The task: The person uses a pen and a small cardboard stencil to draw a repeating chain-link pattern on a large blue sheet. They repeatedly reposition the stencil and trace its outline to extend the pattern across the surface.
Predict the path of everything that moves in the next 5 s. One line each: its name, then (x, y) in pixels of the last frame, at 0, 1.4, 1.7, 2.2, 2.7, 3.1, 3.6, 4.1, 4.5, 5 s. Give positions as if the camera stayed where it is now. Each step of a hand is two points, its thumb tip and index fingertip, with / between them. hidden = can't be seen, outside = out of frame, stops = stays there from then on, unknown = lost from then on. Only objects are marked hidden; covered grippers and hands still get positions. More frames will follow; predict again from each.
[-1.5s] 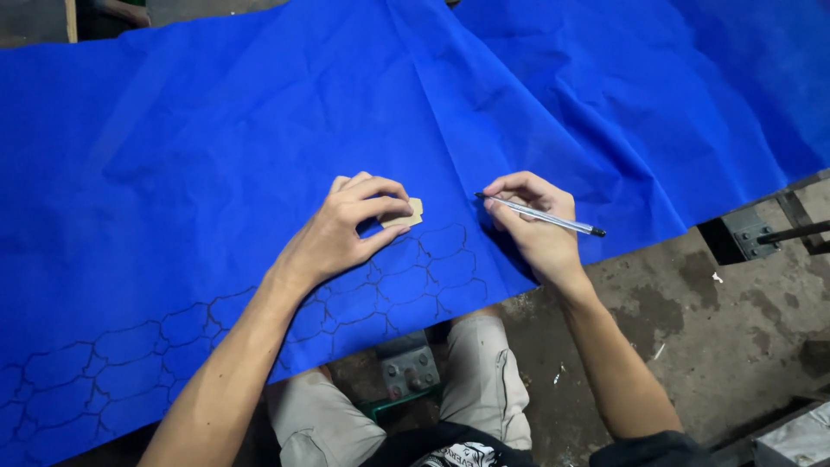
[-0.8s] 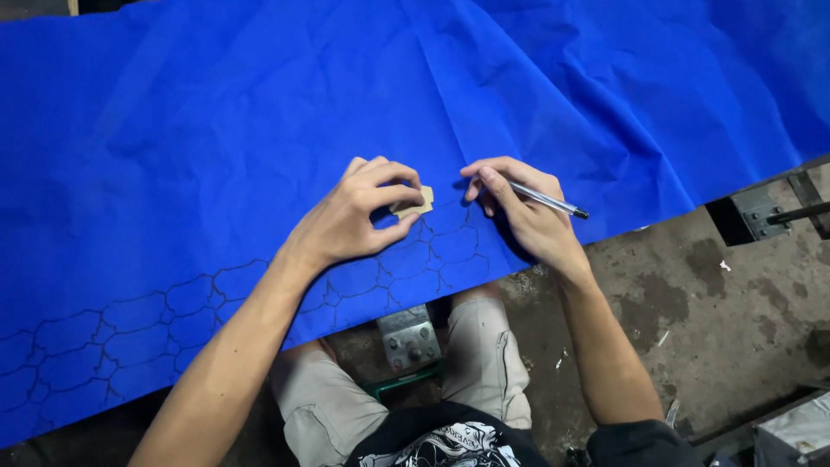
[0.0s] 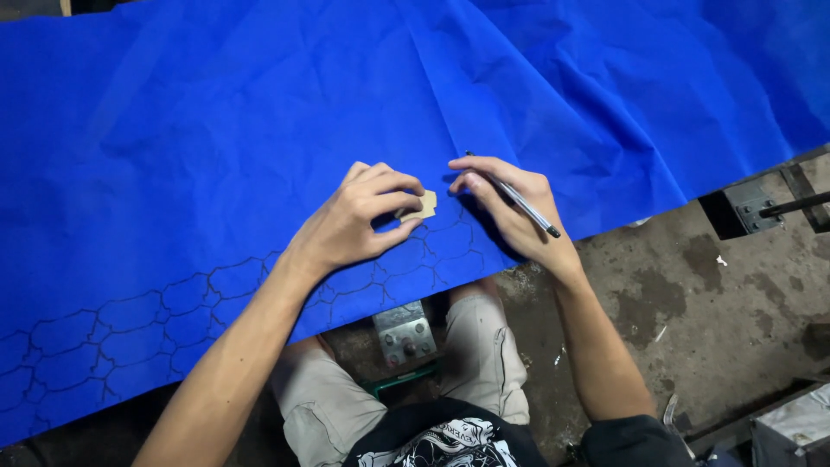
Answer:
clear ballpoint pen: (516, 198) (539, 187) (540, 188) (537, 188) (537, 188) (538, 185) (539, 184) (539, 185) (540, 180) (546, 179)
small cardboard stencil: (418, 206) (443, 209) stops
left hand: (417, 220)/(419, 213) (439, 214)/(446, 214) (439, 214)/(446, 212) (439, 213)/(447, 212) (439, 213)/(446, 213) (438, 213)/(446, 212) (438, 213)/(446, 213) (437, 213)/(446, 213) (439, 213)/(440, 212) (439, 214)/(438, 212)
right hand: (467, 174)/(447, 163) (496, 157)/(470, 161) (495, 156)/(469, 163) (494, 160)/(471, 158) (494, 158)/(472, 158) (493, 159)/(488, 155) (490, 176)/(490, 164) (494, 179)/(492, 172) (492, 174)/(491, 175) (495, 166)/(494, 172)

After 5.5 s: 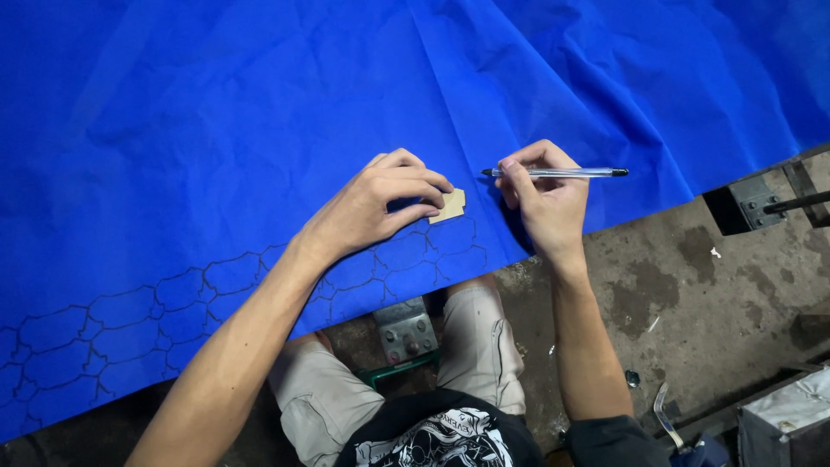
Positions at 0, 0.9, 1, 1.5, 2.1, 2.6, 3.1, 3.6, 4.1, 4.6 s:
clear ballpoint pen: (555, 173) (555, 173) (555, 172) (483, 208) (501, 186) (492, 199) (498, 196) (493, 198) (465, 196) (412, 186)
small cardboard stencil: (447, 206) (439, 196) (438, 194) (442, 206) (455, 172) (449, 191) (452, 186) (449, 190) (426, 187) (376, 187)
large blue sheet: (398, 136) (398, 136) (398, 136) (398, 136) (389, 131) (393, 131) (399, 130) (398, 131) (370, 140) (363, 140)
left hand: (442, 212)/(441, 210) (434, 205)/(434, 203) (437, 208)/(433, 203) (432, 218)/(424, 216) (395, 267)/(399, 261) (413, 270)/(402, 258) (392, 279)/(422, 242) (368, 284)/(400, 248) (339, 304)/(362, 259) (316, 316)/(329, 266)
right hand: (502, 158)/(500, 163) (504, 159)/(501, 163) (504, 158)/(501, 163) (440, 224)/(436, 191) (456, 186)/(454, 163) (449, 208)/(439, 178) (457, 203)/(447, 177) (454, 207)/(443, 184) (432, 202)/(416, 186) (384, 201)/(365, 188)

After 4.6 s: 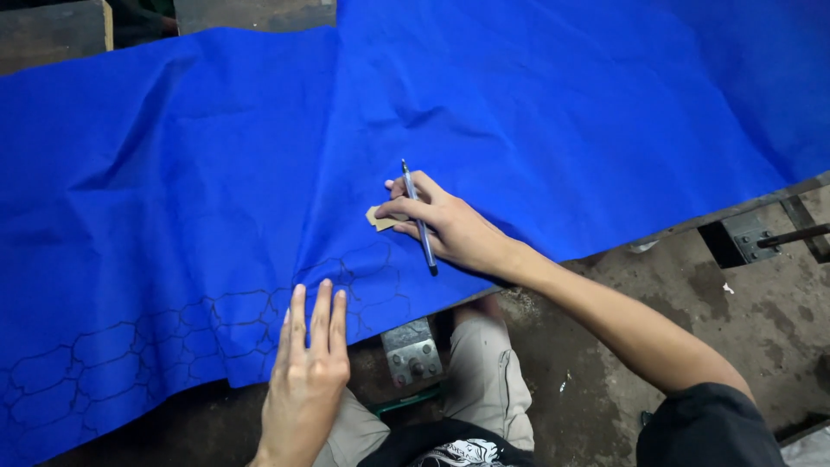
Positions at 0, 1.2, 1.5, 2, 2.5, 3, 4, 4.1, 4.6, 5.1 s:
clear ballpoint pen: (419, 217) (424, 232) (416, 236) (417, 238) (401, 242) (379, 253) (365, 260) (363, 263) (350, 269) (337, 276)
small cardboard stencil: (386, 217) (388, 232) (375, 238) (368, 243) (347, 249) (319, 261) (296, 279) (294, 280) (280, 286) (259, 299)
large blue sheet: (376, 175) (357, 191) (348, 187) (333, 186) (320, 192) (300, 202) (279, 200) (279, 199) (250, 214) (235, 221)
left hand: (327, 337)/(341, 289) (239, 381)/(263, 318) (227, 376)/(253, 321) (281, 231)/(233, 205) (252, 227)/(220, 219) (216, 236)/(196, 241) (246, 184)/(194, 140) (245, 188)/(217, 149) (212, 204)/(195, 158) (194, 209)/(177, 165)
right hand: (394, 230)/(377, 218) (399, 242)/(379, 229) (392, 247)/(372, 234) (389, 250)/(371, 235) (374, 256)/(357, 241) (353, 265)/(335, 250) (343, 281)/(317, 265) (339, 283)/(314, 266) (327, 289)/(307, 277) (311, 299)/(293, 286)

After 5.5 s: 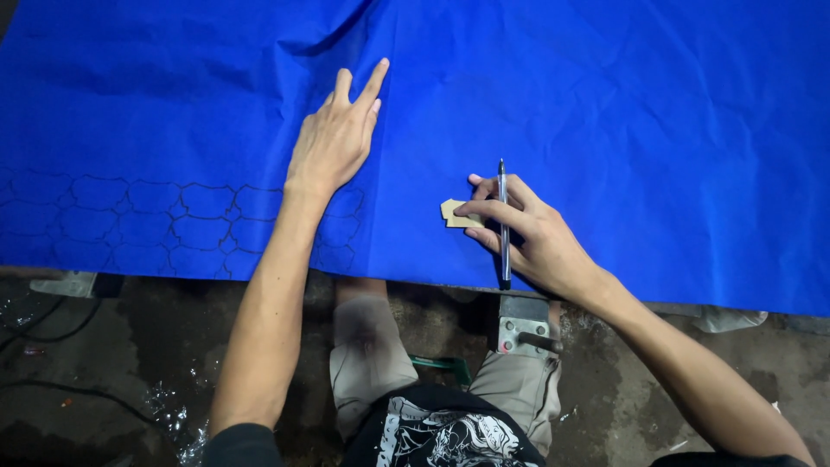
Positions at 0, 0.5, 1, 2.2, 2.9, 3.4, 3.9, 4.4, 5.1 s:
clear ballpoint pen: (503, 223) (513, 223) (548, 226) (720, 232) (742, 243) (750, 239) (744, 240) (739, 227) (583, 229)
small cardboard stencil: (462, 214) (471, 213) (507, 211) (557, 217) (557, 217) (557, 217) (557, 217) (557, 217) (541, 214)
large blue sheet: (423, 135) (424, 132) (429, 131) (523, 133) (538, 145) (516, 144) (509, 140) (508, 133) (487, 129)
left hand: (377, 105)/(382, 59) (380, 102)/(384, 58) (392, 95)/(389, 49) (415, 105)/(413, 61) (496, 161)/(503, 107) (497, 155)/(505, 103) (494, 153)/(500, 99) (492, 157)/(497, 99) (383, 45)/(379, 25)
right hand: (470, 233)/(458, 215) (478, 233)/(467, 212) (514, 232)/(500, 208) (711, 211)/(715, 228) (738, 236)/(736, 243) (748, 228)/(743, 238) (745, 227)/(737, 238) (709, 203)/(724, 221) (545, 221)/(570, 236)

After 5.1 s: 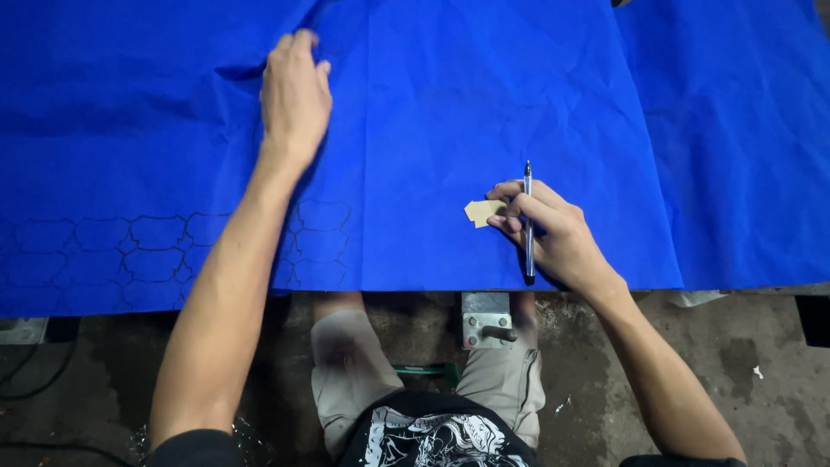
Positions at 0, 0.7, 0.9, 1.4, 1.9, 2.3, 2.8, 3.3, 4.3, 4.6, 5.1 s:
clear ballpoint pen: (528, 223) (494, 205) (495, 206) (495, 207) (492, 208) (492, 211) (495, 213) (490, 209) (491, 213) stops
small cardboard stencil: (485, 213) (453, 199) (453, 199) (456, 201) (454, 203) (451, 203) (453, 205) (449, 199) (451, 200) (453, 203) (459, 203)
large blue sheet: (434, 136) (420, 136) (419, 137) (420, 137) (420, 132) (416, 133) (417, 136) (419, 139) (418, 136) (420, 136) (425, 144)
left hand: (323, 64)/(317, 46) (324, 70)/(326, 81) (307, 65)/(309, 74) (285, 104)/(296, 108) (389, 94)/(379, 41) (389, 109)/(383, 52) (418, 156)/(416, 96) (408, 125)/(420, 82) (323, 103)/(321, 115) stops
right hand: (493, 219)/(517, 231) (463, 205)/(474, 209) (463, 208)/(474, 211) (463, 208)/(476, 212) (466, 208)/(470, 212) (462, 214)/(458, 202) stops

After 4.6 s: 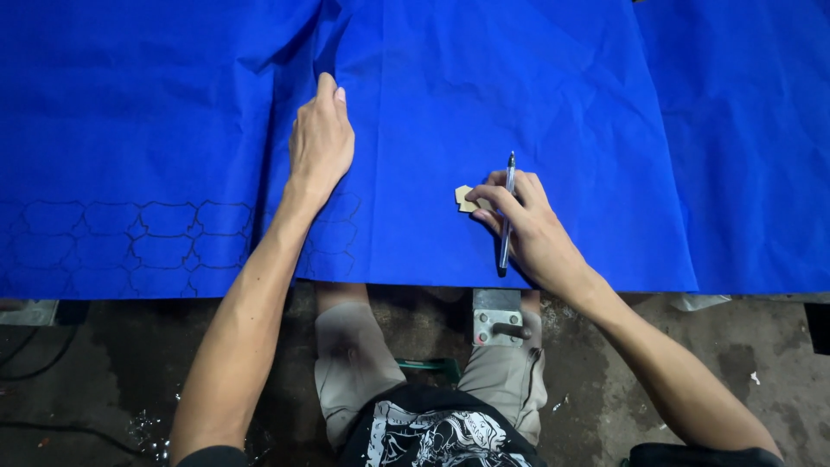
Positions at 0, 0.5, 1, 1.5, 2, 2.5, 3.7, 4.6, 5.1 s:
clear ballpoint pen: (507, 214) (506, 215) (522, 208) (591, 163) (583, 180) (658, 199) (465, 219) (429, 247) (425, 256)
small cardboard stencil: (469, 198) (474, 199) (487, 193) (563, 146) (555, 163) (634, 176) (427, 218) (380, 257) (375, 268)
large blue sheet: (434, 130) (439, 138) (445, 133) (445, 131) (458, 142) (458, 138) (395, 135) stops
left hand: (337, 92)/(335, 105) (336, 91)/(335, 102) (414, 166)/(392, 112) (414, 169)/(396, 112) (416, 171)/(400, 114) (416, 170)/(400, 111) (382, 208)/(393, 196) (374, 254)/(375, 244) (368, 248)/(370, 248)
right hand: (478, 214)/(474, 196) (479, 212)/(475, 196) (490, 204)/(487, 187) (563, 155)/(563, 142) (560, 172)/(559, 153) (630, 186)/(648, 174) (427, 227)/(426, 213) (395, 260)/(393, 246) (391, 271)/(386, 256)

